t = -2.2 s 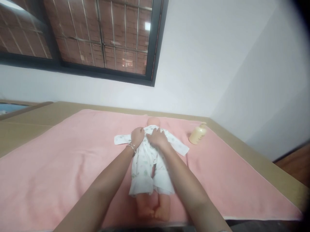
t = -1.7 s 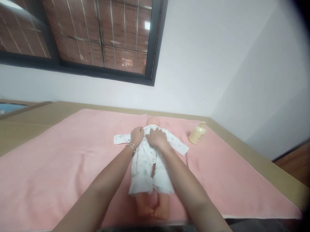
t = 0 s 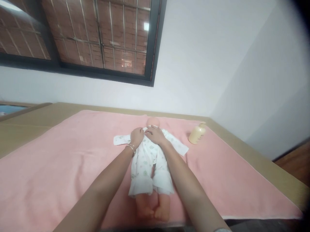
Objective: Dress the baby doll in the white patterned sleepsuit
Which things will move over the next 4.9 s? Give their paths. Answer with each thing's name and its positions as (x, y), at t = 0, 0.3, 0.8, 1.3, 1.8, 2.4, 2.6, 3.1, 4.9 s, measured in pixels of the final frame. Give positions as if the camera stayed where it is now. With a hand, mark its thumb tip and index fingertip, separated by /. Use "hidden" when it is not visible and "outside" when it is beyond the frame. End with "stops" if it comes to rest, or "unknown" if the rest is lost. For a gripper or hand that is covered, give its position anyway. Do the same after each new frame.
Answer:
white patterned sleepsuit: (150, 157) (150, 156) (150, 156) (150, 156) (149, 156) (150, 155) (149, 156) (149, 155) (158, 129)
right hand: (146, 133)/(144, 133) (149, 130)/(149, 130) (147, 132)/(147, 129) (145, 133)/(146, 127) (145, 134)/(146, 127) (150, 130)/(155, 126) (145, 135)/(153, 127) (145, 131)/(150, 124) (200, 114)/(201, 112)

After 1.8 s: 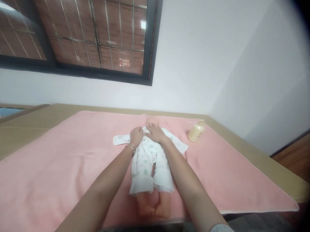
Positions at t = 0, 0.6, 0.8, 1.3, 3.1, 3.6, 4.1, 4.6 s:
white patterned sleepsuit: (150, 155) (150, 155) (149, 155) (150, 155) (158, 128) stops
right hand: (145, 133)/(146, 127) (149, 129)/(154, 125) (144, 134)/(153, 126) (145, 131)/(149, 123) (199, 112)/(200, 110) (196, 110)/(199, 106) (142, 108)/(138, 102) unknown

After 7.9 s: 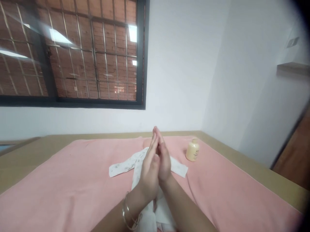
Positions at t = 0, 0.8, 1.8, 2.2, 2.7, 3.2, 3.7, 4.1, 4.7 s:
white patterned sleepsuit: (142, 175) (142, 175) (142, 175) (152, 186) (155, 183) (154, 186) (154, 188) (152, 188) (153, 186)
left hand: (153, 149)/(155, 135) (136, 145)/(136, 131) (157, 152)/(160, 141) (155, 174)/(158, 170) (155, 175)/(160, 175) stops
right hand: (160, 144)/(157, 130) (149, 147)/(141, 131) (156, 132)/(156, 126) (145, 157)/(142, 155) (147, 156)/(144, 152) (147, 155)/(144, 157) (145, 157)/(145, 155) (148, 154)/(151, 151) (147, 156)/(148, 150)

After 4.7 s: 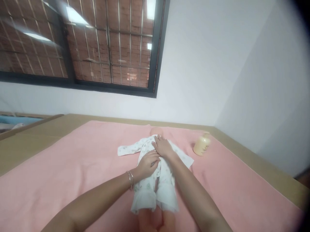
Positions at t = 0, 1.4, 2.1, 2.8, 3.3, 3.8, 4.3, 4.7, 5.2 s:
left hand: (157, 160)/(162, 162) (156, 160)/(164, 157) (157, 162)/(164, 156) (157, 163)/(164, 156) (156, 163)/(163, 160) (155, 162)/(164, 162) (156, 162)/(162, 164) (156, 162)/(164, 162) (156, 162)/(164, 159)
right hand: (152, 142)/(154, 137) (155, 139)/(156, 137) (154, 141)/(154, 141) (149, 145)/(148, 142) (153, 143)/(154, 141) (150, 142)/(153, 138) (147, 143)/(149, 141) (151, 141)/(157, 136) (151, 144)/(153, 138)

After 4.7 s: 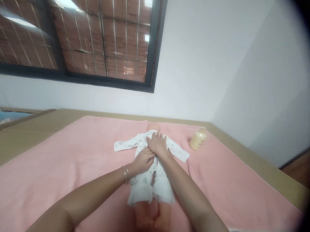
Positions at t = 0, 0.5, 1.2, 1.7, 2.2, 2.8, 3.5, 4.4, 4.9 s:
left hand: (152, 157)/(161, 157) (153, 157)/(160, 154) (152, 157)/(160, 156) (153, 157)/(159, 157) (152, 157)/(161, 153) (152, 157)/(161, 151) (153, 157)/(161, 151) (153, 156)/(160, 154) (154, 156)/(161, 149)
right hand: (148, 136)/(154, 132) (148, 139)/(150, 134) (145, 140)/(142, 139) (148, 141)/(150, 137) (152, 137)/(151, 134) (154, 134)/(151, 135) (152, 135)/(150, 135) (144, 139)/(143, 137) (149, 135)/(146, 135)

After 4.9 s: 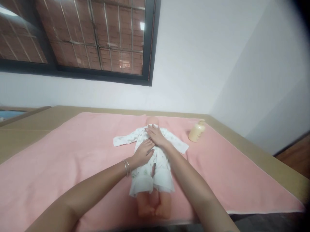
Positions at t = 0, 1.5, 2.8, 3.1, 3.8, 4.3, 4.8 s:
left hand: (153, 149)/(159, 143) (153, 150)/(159, 146) (151, 124)/(148, 126) (152, 123)/(148, 127) stops
right hand: (147, 129)/(144, 129) (141, 135)/(141, 134) unknown

